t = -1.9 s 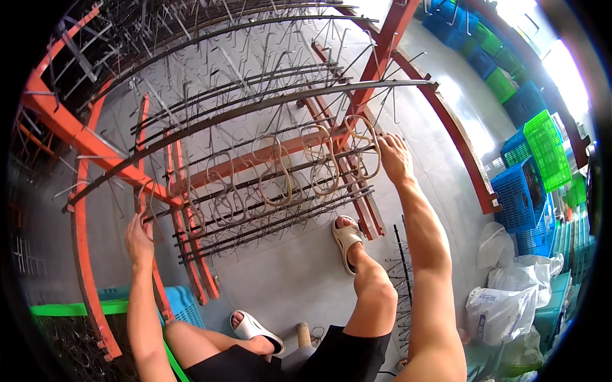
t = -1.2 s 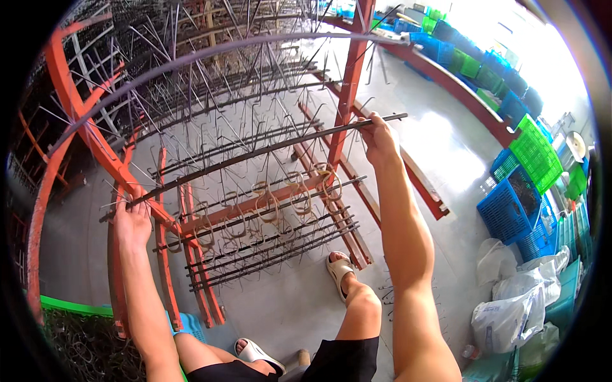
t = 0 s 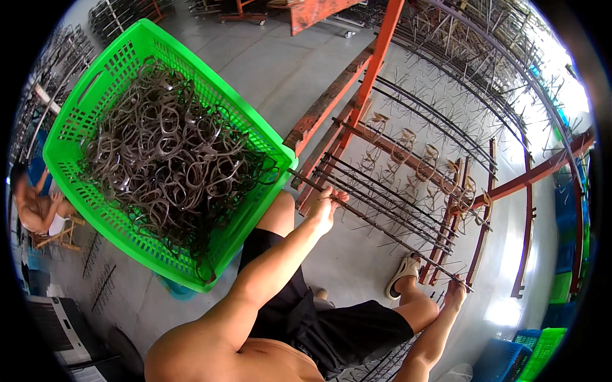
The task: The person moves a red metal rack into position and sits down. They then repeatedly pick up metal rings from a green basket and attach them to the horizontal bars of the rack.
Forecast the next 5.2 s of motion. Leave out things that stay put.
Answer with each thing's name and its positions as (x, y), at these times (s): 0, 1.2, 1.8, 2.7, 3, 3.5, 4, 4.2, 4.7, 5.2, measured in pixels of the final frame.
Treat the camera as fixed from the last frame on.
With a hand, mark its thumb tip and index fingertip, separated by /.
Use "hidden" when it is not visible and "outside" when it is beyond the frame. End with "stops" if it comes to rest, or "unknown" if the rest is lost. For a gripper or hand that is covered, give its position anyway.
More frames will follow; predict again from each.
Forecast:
translucent brown eyeglass frame: hidden hidden (427, 238) (462, 270) (459, 267) (459, 268) (465, 271) stops
translucent brown eyeglass frame: hidden hidden hidden (319, 246) (328, 249) (352, 258) (393, 278) (453, 263) (445, 261) (447, 260)
left hand: (329, 183)/(334, 191) (257, 181)/(261, 172) (228, 210)/(225, 198) (301, 248)/(304, 237) (309, 248)/(311, 237) (330, 256)/(333, 249) (331, 246)/(336, 235) (238, 189)/(230, 179) (213, 184)/(211, 189) (206, 189)/(210, 190)
right hand: (464, 280)/(462, 276) (387, 263)/(398, 252) (435, 267)/(434, 259) (471, 278)/(469, 274) (466, 273)/(464, 268) (467, 276)/(465, 271) (396, 285)/(396, 277) (453, 274)/(455, 268) (451, 270)/(450, 265) (453, 268)/(450, 265)

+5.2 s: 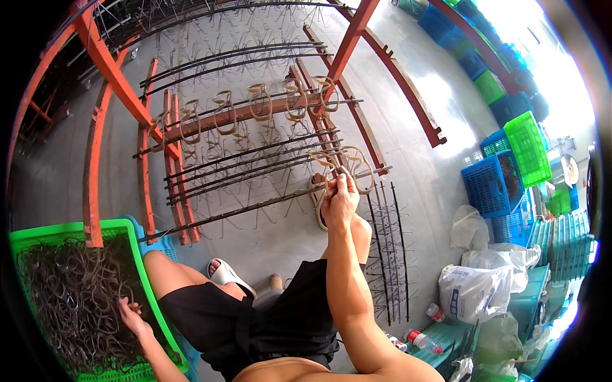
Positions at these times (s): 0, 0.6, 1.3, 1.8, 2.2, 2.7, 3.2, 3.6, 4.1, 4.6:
translucent brown eyeglass frame: hidden hidden hidden (150, 314) (307, 187) (290, 185) (291, 185) (286, 180) (278, 190) (288, 188)
left hand: (120, 300)/(125, 296) (126, 302)/(128, 297) (121, 314)/(123, 304) (136, 316)/(139, 306) (128, 314)/(122, 304) (127, 309)/(127, 307) (126, 303)/(125, 301) (135, 299)/(132, 294) (132, 313)/(127, 301) (122, 312)/(114, 302)
right hand: (344, 174)/(337, 174) (331, 174)/(325, 172) (334, 174)/(336, 168) (152, 303)/(144, 296) (316, 182)/(310, 184) (308, 181)/(302, 183) (302, 180)/(296, 186) (303, 177)/(298, 183) (290, 190)/(286, 190) (304, 198)/(308, 184)

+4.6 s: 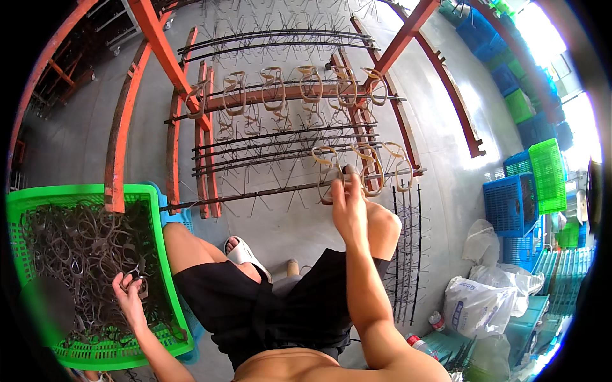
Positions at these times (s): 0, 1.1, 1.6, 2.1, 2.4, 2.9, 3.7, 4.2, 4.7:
translucent brown eyeglass frame: hidden hidden hidden hidden hidden hidden (250, 302) (245, 258) (256, 208)
translucent brown eyeglass frame: hidden hidden hidden hidden (129, 285) (163, 292) (223, 327) (239, 319) (247, 298)
left hand: (130, 285)/(122, 274) (122, 278)/(117, 270) (121, 270)/(115, 261) (131, 281)/(123, 269) (116, 291)/(110, 283) (130, 285)/(128, 273) (209, 304)/(228, 283) (245, 264)/(254, 269) (262, 247)/(270, 250)
right hand: (341, 185)/(346, 172) (343, 368)/(341, 365) (336, 377)/(335, 371) (337, 378)/(336, 376) (373, 350)/(373, 351) (184, 249)/(181, 235) (291, 303)/(274, 276) (276, 250)/(288, 208) (281, 217)/(278, 207)

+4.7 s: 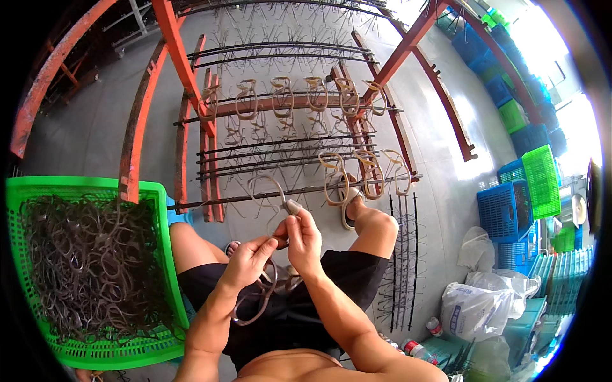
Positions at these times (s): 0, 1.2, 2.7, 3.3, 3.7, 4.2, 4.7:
translucent brown eyeglass frame: (271, 205) (303, 181) (296, 183) stops
translucent brown eyeglass frame: hidden hidden hidden (241, 267) (262, 193) (257, 191) (241, 191)
translucent brown eyeglass frame: (256, 294) (225, 256) (215, 266) (229, 293) (205, 273) (199, 267) (203, 263)
left hand: (274, 243)/(280, 248) (223, 268)/(227, 261) (209, 284)/(209, 274) (205, 266)/(206, 249) (192, 268)/(185, 257) (182, 270)/(184, 266) (189, 266)/(189, 260)
right hand: (293, 215)/(290, 206) (313, 185)/(306, 184) (292, 217)/(310, 198) (259, 255)/(259, 262) (273, 191)/(272, 186) (269, 185)/(267, 179) (245, 193)/(248, 181)

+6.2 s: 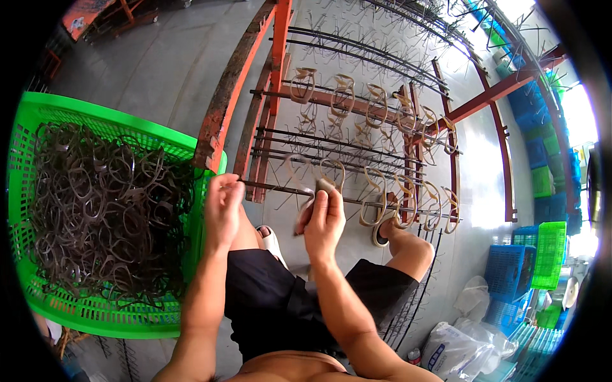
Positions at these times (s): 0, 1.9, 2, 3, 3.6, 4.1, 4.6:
translucent brown eyeglass frame: hidden (277, 178) (277, 178) (300, 186) (285, 191) stops
bunch of brown eyeglass frames: hidden hidden hidden hidden hidden (156, 239) (221, 265)
left hand: (247, 188)/(243, 181) (255, 187)/(260, 190) (256, 187)/(261, 189) (284, 167)/(284, 175) (159, 230)/(133, 211) (150, 268)/(141, 256) (197, 287)/(212, 278)
right hand: (313, 196)/(310, 189) (275, 190)/(281, 175) (276, 190)/(281, 176) (295, 208)/(295, 196) (273, 247)/(280, 236) (197, 262)/(188, 235) (241, 243)/(225, 236)

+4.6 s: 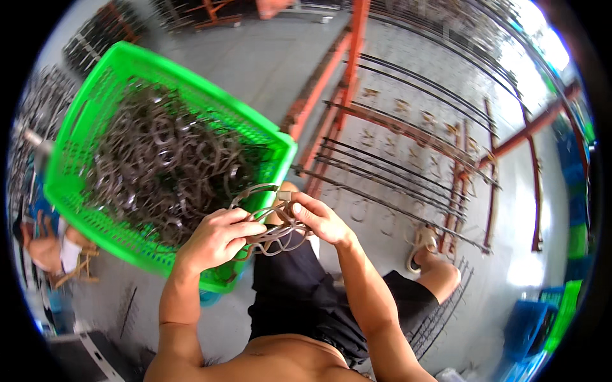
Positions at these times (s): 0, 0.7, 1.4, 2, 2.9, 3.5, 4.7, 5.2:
bunch of brown eyeglass frames: (271, 222) (402, 254) (412, 279) (400, 275) (391, 275) (405, 277) (378, 265) (380, 260)
translucent brown eyeglass frame: hidden (414, 254) (478, 237) stops
translucent brown eyeglass frame: hidden hidden hidden hidden hidden (416, 283) (463, 230) (461, 228)
left hand: (244, 235)/(260, 227) (385, 281)/(404, 273) (396, 267)/(402, 260) (381, 264)/(389, 261) (367, 263)/(377, 255) (384, 265)/(396, 263) (367, 266)/(373, 265) (370, 264)/(374, 263)
right hand: (294, 207)/(280, 203) (410, 272)/(419, 262) (489, 245)/(487, 241) (488, 241)/(483, 240) (485, 238)/(482, 234) (429, 282)/(433, 266) (473, 236)/(471, 231) (471, 234)/(468, 230)

